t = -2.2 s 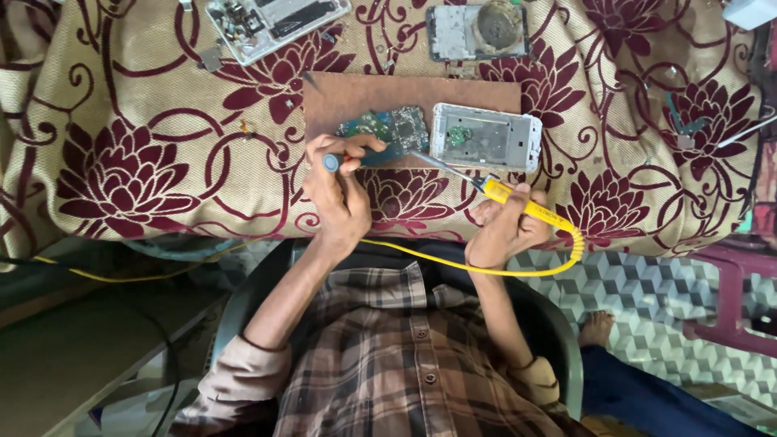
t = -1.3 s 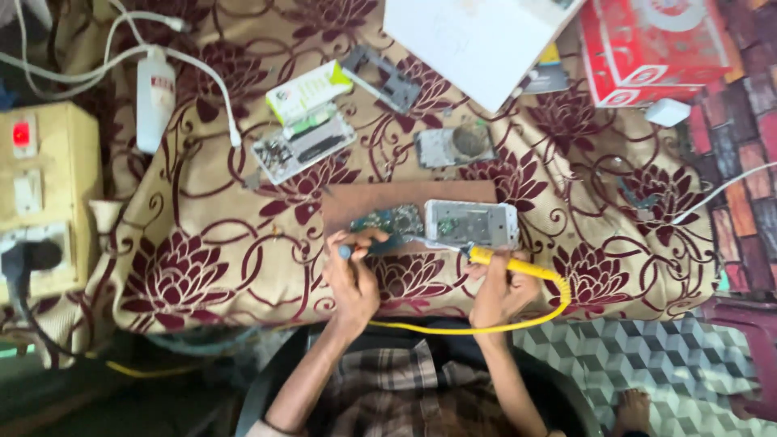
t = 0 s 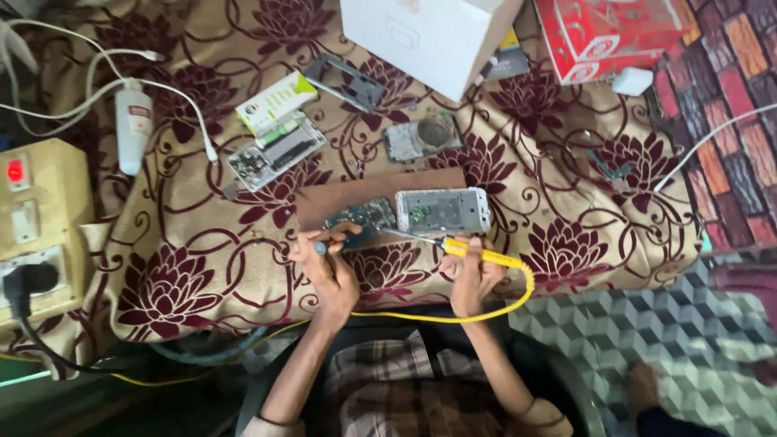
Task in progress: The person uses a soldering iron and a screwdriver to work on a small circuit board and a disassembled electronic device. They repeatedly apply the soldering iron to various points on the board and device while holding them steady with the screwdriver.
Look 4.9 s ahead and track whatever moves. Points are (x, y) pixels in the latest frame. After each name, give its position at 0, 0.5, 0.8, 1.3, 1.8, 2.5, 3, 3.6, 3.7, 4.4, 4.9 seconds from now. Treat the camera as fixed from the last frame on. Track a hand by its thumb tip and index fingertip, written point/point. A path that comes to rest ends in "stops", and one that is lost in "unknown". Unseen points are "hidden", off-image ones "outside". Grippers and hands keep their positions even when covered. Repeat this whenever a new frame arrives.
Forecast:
yellow soldering iron: (456, 246) (446, 216) (432, 204) (426, 213) (427, 206) (468, 246) (456, 248) (428, 211) (428, 209) (432, 192) (432, 191)
left hand: (331, 241)/(338, 230) (330, 244)/(339, 239) (327, 245)/(334, 237) (330, 236)/(326, 226) (333, 223)/(341, 220) (331, 228)/(337, 227) (327, 233)/(335, 234) stops
right hand: (475, 233)/(456, 233) (458, 204)/(448, 218) (440, 189)/(438, 203) (421, 208)/(433, 213) (422, 203)/(431, 199) (501, 233)/(466, 231) (481, 240)/(455, 238) (433, 197)/(436, 208) (430, 191)/(442, 206) (437, 174)/(434, 190) (432, 165)/(430, 181)

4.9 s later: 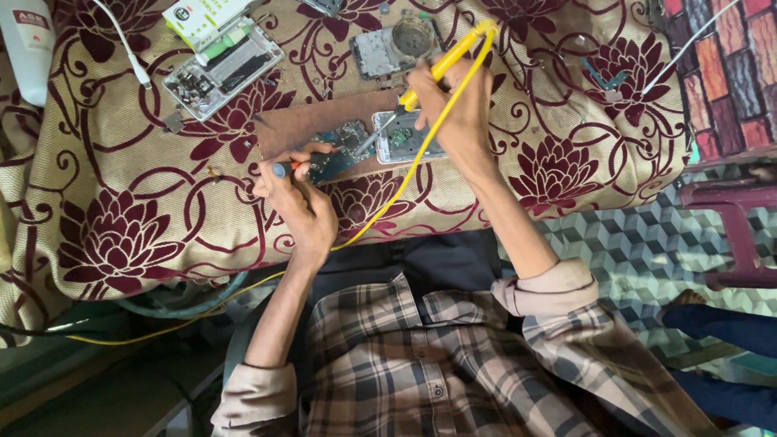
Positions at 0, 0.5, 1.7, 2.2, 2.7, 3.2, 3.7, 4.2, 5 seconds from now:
yellow soldering iron: (412, 98) (395, 88) (547, 150) (554, 137) (533, 130) (523, 133) (517, 132) (507, 128) (502, 142)
blue-capped screwdriver: (291, 169) (290, 169) (383, 212) (700, 349) (382, 135) (387, 112) (369, 111) (360, 117) (361, 120)
left hand: (297, 157)/(299, 139) (296, 157)/(302, 144) (405, 196)/(416, 207) (648, 380)/(663, 368) (387, 121)/(396, 124) (395, 92)/(405, 99) (380, 95)/(388, 105) (371, 99)/(382, 106) (366, 109)/(378, 106)
right hand: (411, 66)/(409, 86) (382, 46)/(390, 68) (580, 143)/(548, 144) (593, 129)/(554, 118) (561, 111)/(534, 111) (560, 117)/(525, 115) (551, 118)/(522, 109) (543, 116)/(510, 107) (537, 129)/(505, 121)

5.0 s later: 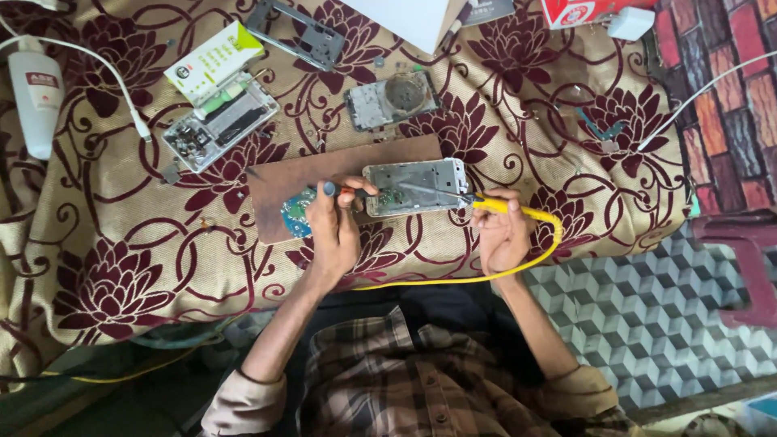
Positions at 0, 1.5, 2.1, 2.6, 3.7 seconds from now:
yellow soldering iron: (488, 204) (502, 193) (523, 193) (515, 189) (519, 177)
blue-capped screwdriver: (341, 191) (293, 201) (410, 200) (352, 198) (341, 188)
left hand: (346, 180)/(358, 177) (328, 231)/(310, 181) (426, 218)/(436, 192) (354, 175)/(368, 191) (348, 176)/(370, 168)
right hand: (523, 194)/(492, 182) (523, 184)/(507, 175) (543, 177)/(522, 179) (542, 173)/(513, 175) (560, 166)/(519, 158)

